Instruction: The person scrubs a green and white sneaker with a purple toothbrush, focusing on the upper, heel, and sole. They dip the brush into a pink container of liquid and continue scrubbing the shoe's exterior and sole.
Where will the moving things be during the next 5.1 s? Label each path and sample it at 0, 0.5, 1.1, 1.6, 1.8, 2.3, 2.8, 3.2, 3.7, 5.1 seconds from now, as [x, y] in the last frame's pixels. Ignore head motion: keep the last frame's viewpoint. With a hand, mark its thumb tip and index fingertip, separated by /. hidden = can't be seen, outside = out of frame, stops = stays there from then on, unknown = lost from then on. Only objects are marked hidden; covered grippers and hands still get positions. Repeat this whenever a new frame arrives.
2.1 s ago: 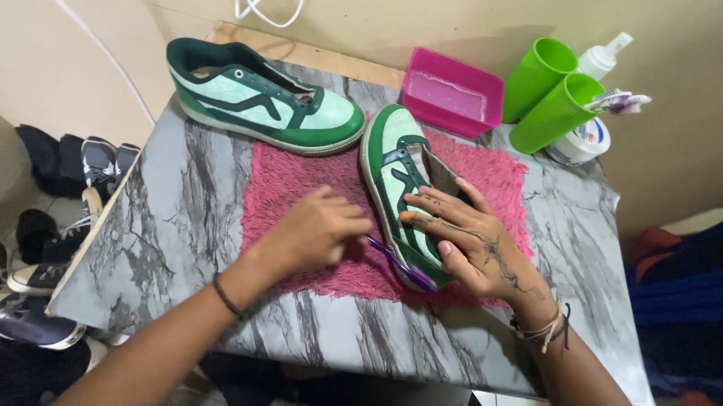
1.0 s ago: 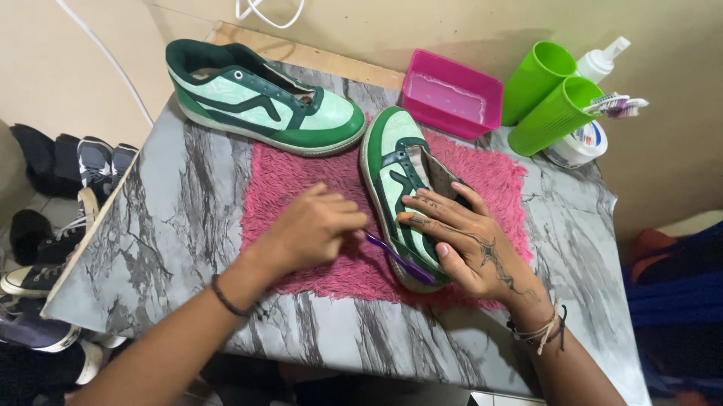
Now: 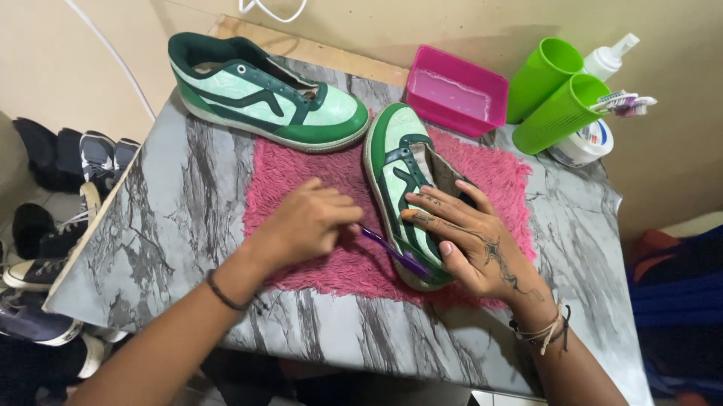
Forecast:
purple toothbrush: [385, 246] [381, 249] [373, 234] [390, 245] [401, 259] [385, 241] [399, 254] [385, 241] [377, 241] [395, 252]
left hand: [336, 232]/[353, 232] [338, 234]/[353, 236] [330, 216]/[344, 221] [348, 225]/[357, 230] [359, 239]/[370, 240] [338, 220]/[349, 225] [352, 239]/[370, 239] [340, 227]/[355, 229] [328, 227]/[340, 230] [352, 237]/[367, 237]

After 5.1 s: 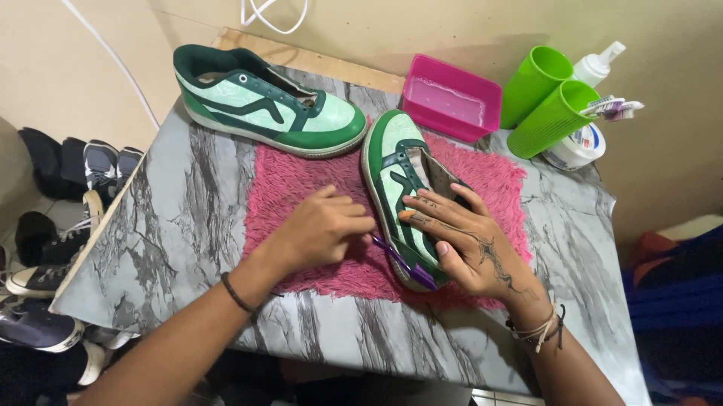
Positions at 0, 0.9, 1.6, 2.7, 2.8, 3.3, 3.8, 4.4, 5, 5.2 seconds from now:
green and white sneaker: [408, 197] [408, 197] [407, 197] [408, 200] [408, 201] [423, 209] [431, 211] [448, 199] [440, 196] [442, 195]
purple toothbrush: [393, 255] [386, 247] [381, 247] [383, 248] [384, 249] [379, 226] [375, 222] [405, 209] [403, 180] [411, 205]
left hand: [351, 240]/[366, 240] [339, 232]/[354, 236] [336, 232]/[348, 235] [353, 236]/[356, 241] [351, 229]/[359, 236] [342, 208]/[347, 216] [351, 214]/[346, 215] [354, 181]/[355, 195] [351, 149]/[350, 166] [362, 164]/[361, 183]
right hand: [439, 246]/[403, 215] [441, 243]/[403, 214] [439, 243]/[403, 214] [461, 263]/[446, 257] [458, 263]/[445, 259] [468, 256]/[461, 233] [472, 214]/[456, 207] [499, 190]/[469, 192] [480, 199]/[464, 179] [474, 201]/[462, 181]

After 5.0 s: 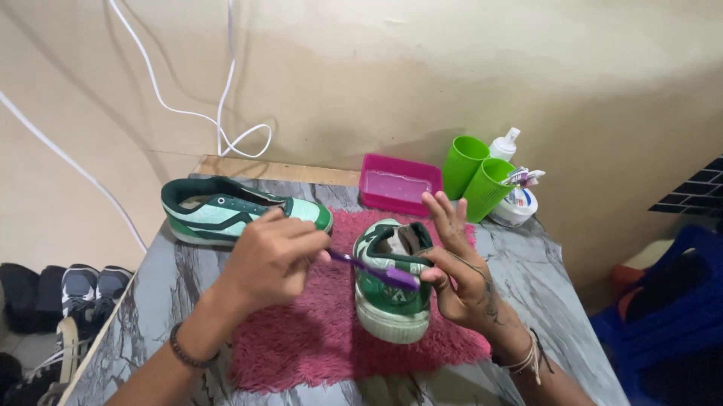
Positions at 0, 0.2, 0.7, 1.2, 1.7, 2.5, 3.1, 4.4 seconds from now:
purple toothbrush: [364, 266] [374, 286] [365, 279] [363, 271] [365, 277] [375, 293] [363, 281] [359, 276]
left hand: [316, 248]/[317, 262] [326, 258]/[329, 274] [322, 259]/[320, 273] [316, 253]/[325, 259] [320, 259]/[322, 271] [329, 271]/[330, 283] [321, 264]/[319, 274] [313, 256]/[314, 270]
right hand: [421, 276]/[410, 259] [417, 278]/[409, 261] [434, 268]/[414, 261] [435, 263]/[409, 256] [438, 269]/[414, 262] [429, 279]/[409, 267] [430, 272]/[411, 267] [432, 272]/[412, 265]

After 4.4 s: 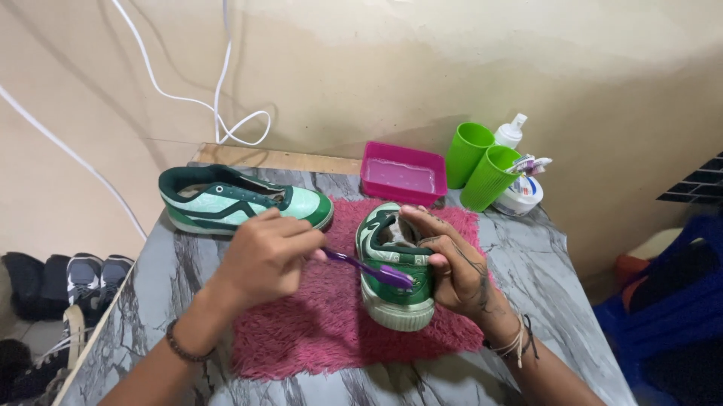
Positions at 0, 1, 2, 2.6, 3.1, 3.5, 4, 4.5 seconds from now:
purple toothbrush: [359, 265] [365, 270] [385, 293] [387, 289] [361, 258] [363, 268] [360, 257] [356, 269]
left hand: [312, 245]/[313, 259] [312, 253]/[322, 264] [337, 271]/[338, 281] [341, 266]/[340, 273] [313, 243]/[311, 258] [329, 257]/[330, 266] [323, 247]/[324, 260] [326, 255]/[330, 264]
right hand: [434, 260]/[413, 254] [438, 255]/[416, 254] [436, 257]/[415, 255] [440, 256]/[418, 249] [448, 246]/[425, 248] [457, 241]/[433, 246] [456, 243]/[433, 248] [463, 239]/[433, 243]

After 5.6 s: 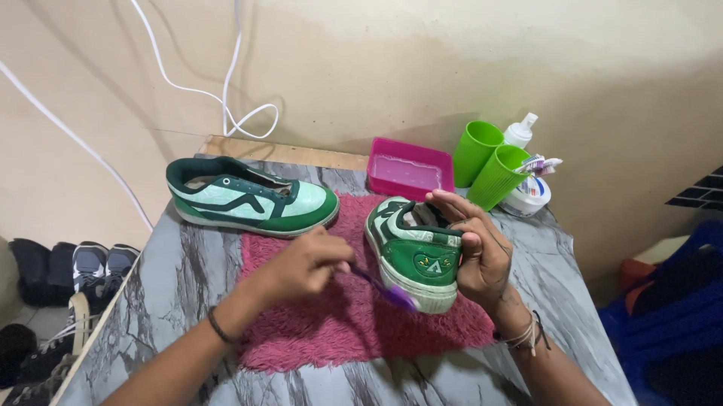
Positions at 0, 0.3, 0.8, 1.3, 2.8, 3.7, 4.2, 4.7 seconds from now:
purple toothbrush: [373, 282] [357, 264] [390, 295] [369, 289] [359, 279] [326, 212] [326, 213] [326, 291]
left hand: [343, 271]/[346, 279] [323, 250]/[334, 258] [339, 274]/[345, 283] [314, 267]/[314, 281] [302, 259]/[307, 269] [283, 207]/[288, 214] [289, 209]/[298, 208] [297, 281]/[307, 278]
right hand: [472, 236]/[443, 241] [476, 234]/[444, 240] [471, 235]/[440, 241] [463, 238]/[436, 231] [457, 242]/[431, 244] [428, 238]/[431, 240] [355, 262]/[364, 257] [379, 278]/[377, 270]

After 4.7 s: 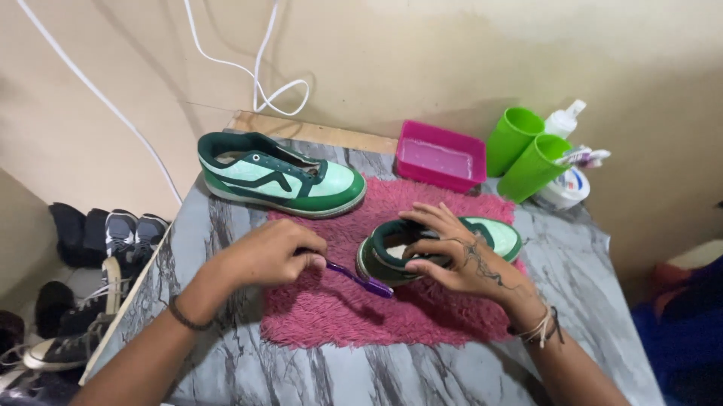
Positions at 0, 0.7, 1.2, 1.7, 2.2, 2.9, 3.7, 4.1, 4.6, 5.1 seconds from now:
purple toothbrush: [350, 275] [352, 265] [363, 269] [347, 257] [350, 264] [342, 257] [348, 260] [365, 271] [350, 264] [336, 255]
left hand: [321, 263]/[332, 261] [311, 254]/[320, 262] [326, 261]/[333, 266] [303, 250]/[315, 251] [310, 254]/[320, 259] [301, 247]/[318, 249] [309, 252]/[316, 256] [322, 265]/[331, 268] [314, 254]/[320, 256] [305, 243]/[315, 245]
right hand: [405, 266]/[403, 258] [403, 264]/[403, 259] [402, 260]/[386, 229] [417, 265]/[401, 227] stops

